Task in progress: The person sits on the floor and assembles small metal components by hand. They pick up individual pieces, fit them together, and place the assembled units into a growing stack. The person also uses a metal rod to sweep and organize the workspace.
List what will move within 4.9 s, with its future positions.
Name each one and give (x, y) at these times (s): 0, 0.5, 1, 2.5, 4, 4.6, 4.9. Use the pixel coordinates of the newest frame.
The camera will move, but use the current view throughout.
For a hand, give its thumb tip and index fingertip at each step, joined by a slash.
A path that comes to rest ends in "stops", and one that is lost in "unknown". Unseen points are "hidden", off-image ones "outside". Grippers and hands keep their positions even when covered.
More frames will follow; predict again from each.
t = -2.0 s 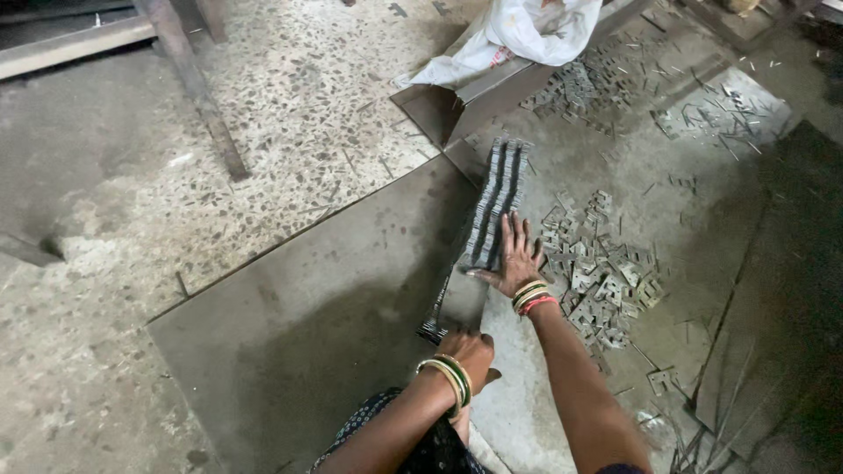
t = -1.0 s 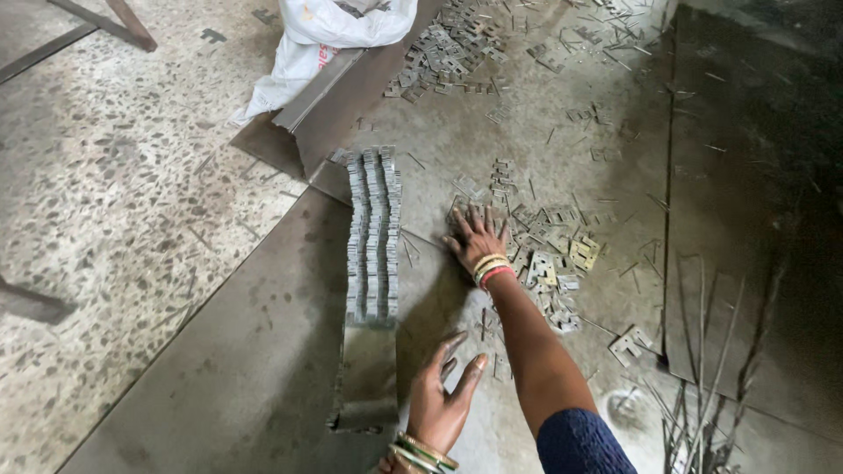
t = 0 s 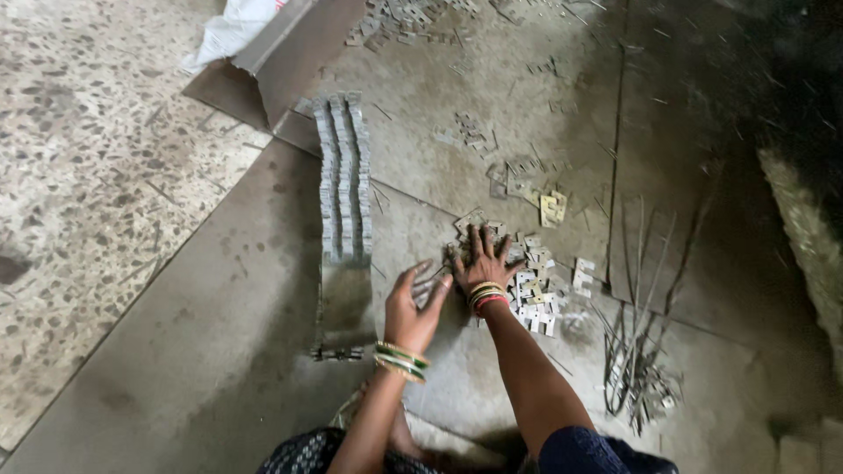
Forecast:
small stack of E-shaped metal plates: hidden hidden hidden (461, 308) (452, 310) (445, 301) (446, 301)
pile of loose E-shaped metal plates: (511, 274) (508, 291) (500, 280) stops
left hand: (449, 280)/(430, 262) (460, 281)/(447, 272) (474, 295)/(467, 304) (479, 292)/(470, 274) (469, 285)/(454, 271) (455, 271)/(432, 266) (455, 268)/(443, 260)
right hand: (449, 254)/(473, 218) (519, 290)/(522, 277) (523, 309)/(524, 303) (514, 321)/(518, 311) (511, 313)/(509, 299) (470, 299)/(474, 292) (481, 296)/(481, 288)

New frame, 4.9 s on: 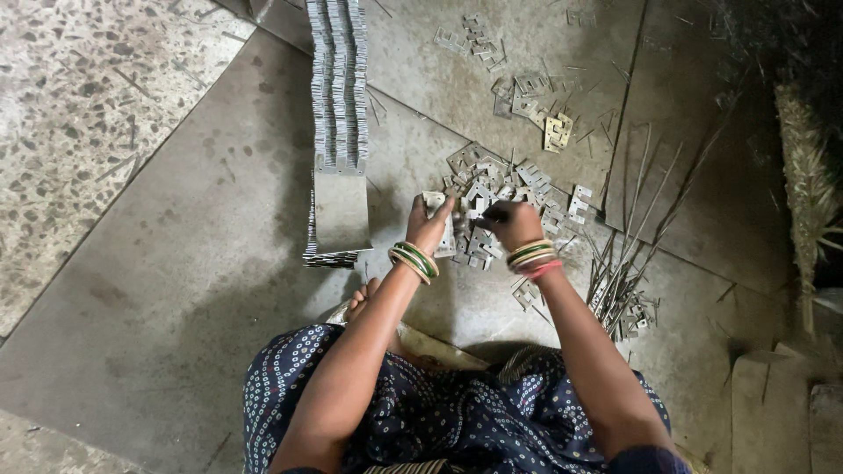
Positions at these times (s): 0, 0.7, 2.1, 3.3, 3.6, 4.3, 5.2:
left hand: (452, 192)/(440, 185) (466, 200)/(462, 202) (444, 184)/(438, 191) (434, 175)/(441, 193) (443, 178)/(440, 186) (434, 175)/(437, 188) (453, 191)/(447, 184)
right hand: (477, 223)/(477, 215) (507, 236)/(496, 222) (489, 205)/(479, 179) (489, 225)/(498, 221) (491, 231)/(494, 216) (473, 240)/(460, 216) (486, 216)/(466, 196)

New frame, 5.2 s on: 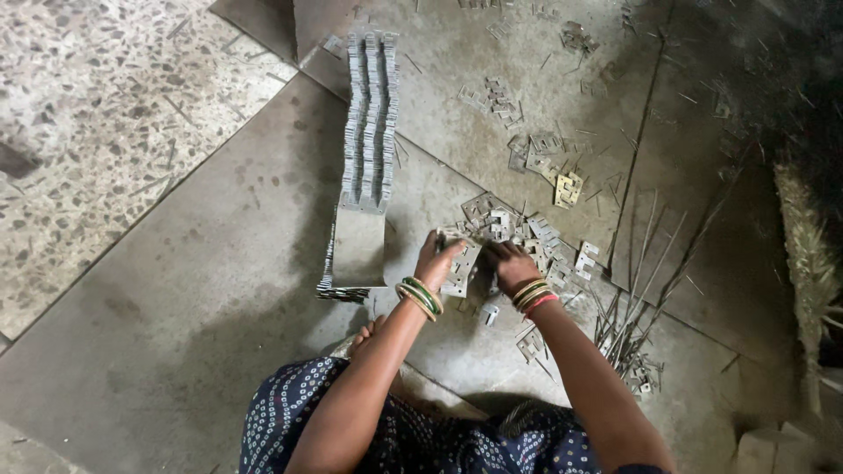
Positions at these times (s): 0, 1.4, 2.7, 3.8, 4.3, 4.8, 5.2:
small stack of E-shaped metal plates: (460, 265) (441, 249) (450, 253) (454, 262) (461, 265) (457, 266) (456, 274)
left hand: (465, 237)/(459, 229) (427, 214)/(431, 218) (425, 205)/(448, 222) (428, 215)/(458, 233) (440, 220)/(471, 246) (449, 212)/(455, 224) (436, 215)/(459, 231)
right hand: (494, 263)/(476, 241) (462, 253)/(453, 244) (475, 260)/(495, 252) (511, 297)/(524, 286) (498, 275)/(490, 260) (499, 275)/(514, 268) (472, 308)/(479, 294)

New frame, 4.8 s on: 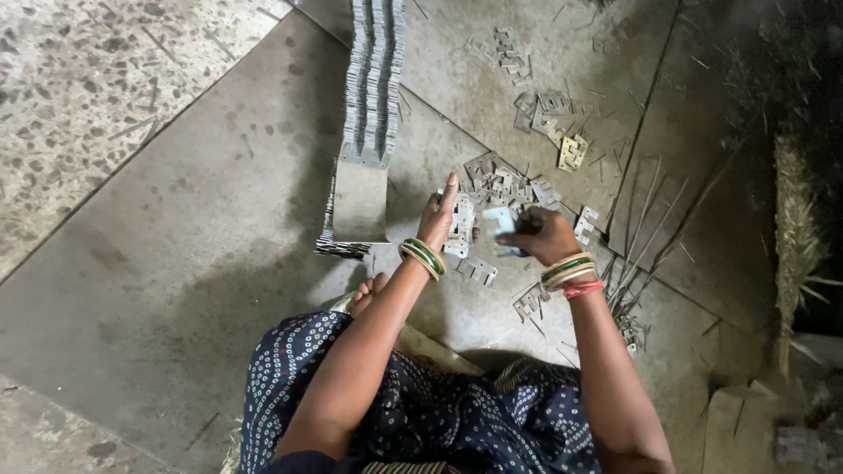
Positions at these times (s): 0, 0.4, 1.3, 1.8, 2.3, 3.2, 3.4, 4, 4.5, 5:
small stack of E-shaped metal plates: (458, 225) (457, 233) (456, 229) (450, 211) (451, 211) (453, 212) (451, 212) (456, 218) (464, 235) (473, 262)
left hand: (453, 168)/(457, 182) (440, 171)/(462, 190) (444, 178)/(459, 191) (438, 163)/(442, 170) (440, 163)/(442, 172) (436, 163)/(441, 172) (434, 162)/(439, 172) (436, 167)/(446, 170) (455, 181)/(458, 190) (501, 210)/(491, 220)
right hand: (500, 235)/(516, 229) (470, 269)/(479, 254) (541, 307)/(530, 299) (497, 291)/(507, 284) (498, 249)/(508, 254) (542, 285)/(553, 285) (443, 241)/(452, 238) (510, 286)/(517, 286) (524, 249)/(526, 248) (486, 275)/(510, 232)

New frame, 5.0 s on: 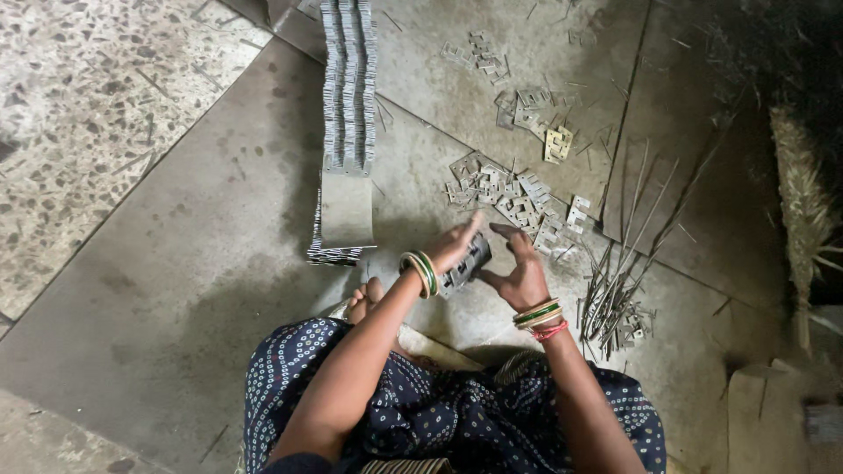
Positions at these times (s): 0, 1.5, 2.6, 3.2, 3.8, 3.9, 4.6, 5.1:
small stack of E-shaped metal plates: (464, 265) (461, 270) (395, 186) (359, 176) hidden hidden hidden hidden
thin metal rods: (633, 232) (633, 232) (633, 232) (633, 232) (633, 232) (633, 232) (639, 226) (578, 176)
left hand: (484, 211)/(479, 222) (451, 224)/(463, 219) (378, 190)/(375, 138) (354, 194)/(315, 128) (377, 190)/(332, 126) (399, 201)/(360, 136) (450, 247)/(437, 192) (454, 249)/(444, 198)
right hand: (476, 276)/(494, 231) (459, 299)/(482, 241) (398, 207)/(411, 164) (358, 191)/(392, 142) (550, 255)/(556, 245) (572, 266)/(588, 260) (596, 264)/(619, 259) (542, 212)/(557, 199)

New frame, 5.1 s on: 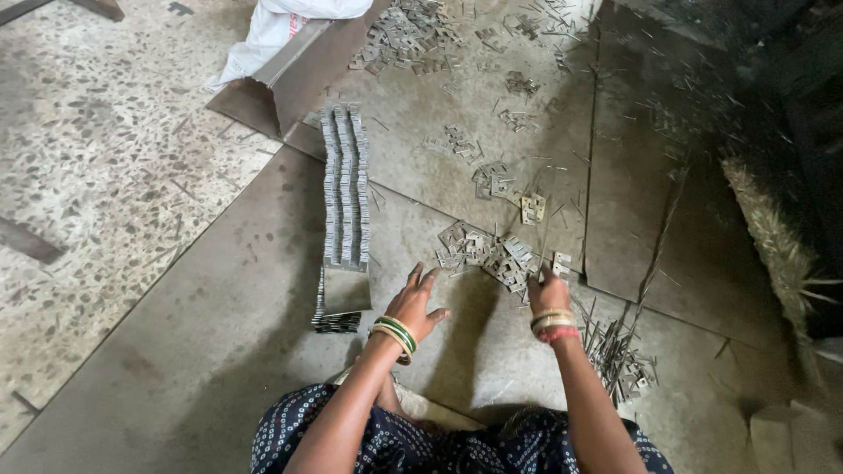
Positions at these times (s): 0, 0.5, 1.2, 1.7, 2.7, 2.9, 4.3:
thin metal rods: (549, 237) (505, 200) (522, 263) (591, 279) (544, 330) (583, 347) (646, 310)
left hand: (446, 314)/(434, 267) (458, 333)/(453, 288) (458, 339)/(454, 297) (457, 346)/(456, 302) (460, 350)/(458, 308) (459, 353)/(457, 309) (447, 303)/(462, 281)
right hand: (526, 274)/(539, 260) (501, 244)/(514, 230) (564, 342)/(564, 319) (591, 332)/(603, 312) (577, 398)/(581, 370) (601, 399)/(606, 372) (499, 275)/(504, 261)

